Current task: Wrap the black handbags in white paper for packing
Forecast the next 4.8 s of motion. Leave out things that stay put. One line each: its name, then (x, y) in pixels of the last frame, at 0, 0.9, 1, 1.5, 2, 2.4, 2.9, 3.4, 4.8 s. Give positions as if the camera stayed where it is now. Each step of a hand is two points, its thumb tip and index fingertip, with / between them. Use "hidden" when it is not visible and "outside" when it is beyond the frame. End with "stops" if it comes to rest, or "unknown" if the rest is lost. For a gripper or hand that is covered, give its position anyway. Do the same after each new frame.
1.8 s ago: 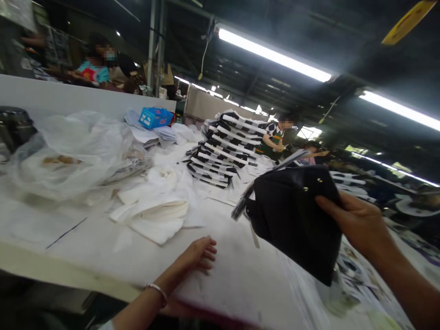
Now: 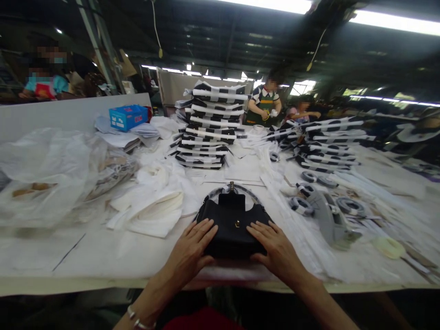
left hand: (209, 251)/(218, 228) (221, 255)/(225, 228) (222, 251)/(227, 226) (212, 251)/(230, 235) (229, 264)/(233, 238) (228, 267)/(230, 237) (215, 241)/(217, 224) (236, 241)/(233, 219) (238, 259)/(246, 239)
right hand: (256, 249)/(248, 228) (255, 252)/(245, 231) (254, 252)/(244, 231) (258, 249)/(241, 239) (237, 266)/(236, 237) (227, 236)/(227, 219) (224, 236)/(225, 216) (227, 231)/(227, 215) outside

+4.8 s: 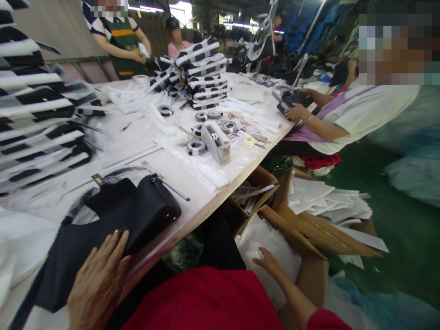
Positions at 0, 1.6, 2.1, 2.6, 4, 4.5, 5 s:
black handbag: (109, 231) (118, 224) (111, 227) (115, 227) (115, 227) (116, 226) (120, 228)
white paper sheet: hidden hidden hidden hidden hidden (274, 251) (241, 231)
right hand: (257, 257)/(260, 254) (250, 242)/(247, 229) (247, 258)/(249, 255) unknown

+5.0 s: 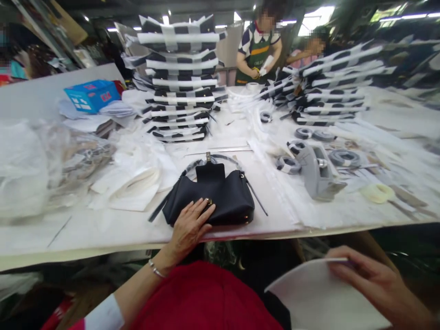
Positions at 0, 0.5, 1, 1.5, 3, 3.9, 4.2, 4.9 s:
black handbag: (210, 197) (182, 197) hidden hidden (206, 198) (207, 201) stops
white paper sheet: (323, 298) (216, 214) (194, 218) (203, 184) (207, 192) (208, 196) stops
left hand: (208, 222)/(213, 206) (205, 221)/(209, 218) unknown
right hand: (328, 266)/(327, 267) (200, 161)/(201, 159) (210, 236)/(197, 203) (231, 200)/(204, 182) (212, 207)/(210, 207) (210, 210)/(208, 210) (210, 212)/(214, 215) (214, 213)/(213, 211)

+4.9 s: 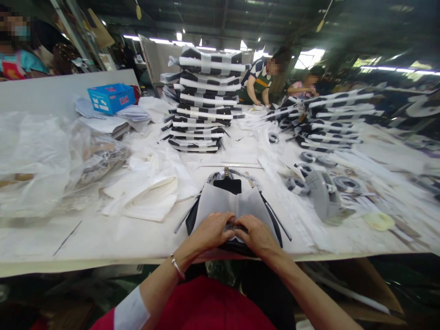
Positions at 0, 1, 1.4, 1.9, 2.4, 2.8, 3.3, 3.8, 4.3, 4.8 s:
left hand: (234, 233)/(237, 221) (237, 233)/(233, 213) (237, 247)/(232, 214) (223, 233)/(230, 213) (232, 238)/(231, 213) (237, 246)/(233, 213) (228, 230)/(231, 213) (220, 214)/(218, 197) (237, 213)/(238, 202) (239, 224)/(236, 207)
right hand: (235, 229)/(233, 227) (230, 216)/(227, 202) (242, 252)/(229, 213) (253, 246)/(233, 218) (252, 233)/(237, 223) (226, 224)/(228, 212) (224, 234)/(223, 206) (222, 234)/(222, 206) (224, 230)/(222, 204) (255, 192)/(252, 191)

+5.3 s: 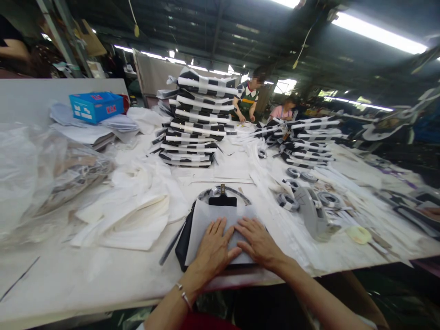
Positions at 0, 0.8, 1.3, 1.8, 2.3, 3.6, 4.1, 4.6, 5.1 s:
white paper sheet: (225, 232) (229, 232) (227, 232) (226, 231) (226, 231) (225, 236) (229, 239) (229, 244) (229, 244)
left hand: (240, 249)/(234, 227) (239, 249)/(233, 227) (239, 249)/(232, 225) (226, 234)/(226, 226) (224, 225)/(226, 225) (213, 211)/(212, 199) (210, 220)/(217, 215) (204, 216)/(211, 207) (205, 213)/(212, 208)
right hand: (239, 238)/(234, 223) (222, 193)/(221, 192) (237, 213)/(234, 205) (222, 221)/(221, 214) (224, 224)/(221, 215) (224, 215)/(227, 211) (237, 219)/(233, 205) (231, 232)/(225, 232) (231, 250)/(226, 247)

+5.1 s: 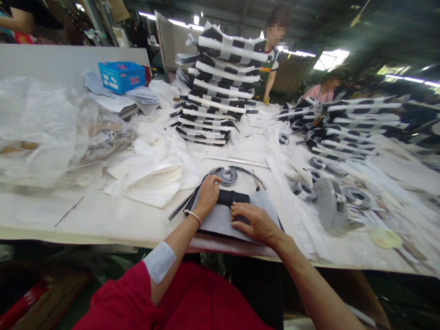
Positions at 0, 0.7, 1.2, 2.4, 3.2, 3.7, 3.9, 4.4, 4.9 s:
left hand: (214, 187)/(220, 183) (225, 226)/(235, 223) (229, 228)/(234, 226) (232, 240)/(237, 224) (227, 231)/(240, 222) (225, 230)/(242, 225) (224, 232)/(241, 227) (231, 233)/(243, 225) (233, 235)/(242, 225)
right hand: (234, 222)/(230, 218) (234, 218)/(231, 210) (233, 217)/(229, 219) (232, 217)/(233, 220) (242, 232)/(240, 212) (255, 230)/(244, 217) (255, 232)/(244, 219) (251, 231)/(242, 218) (276, 228)/(283, 212)

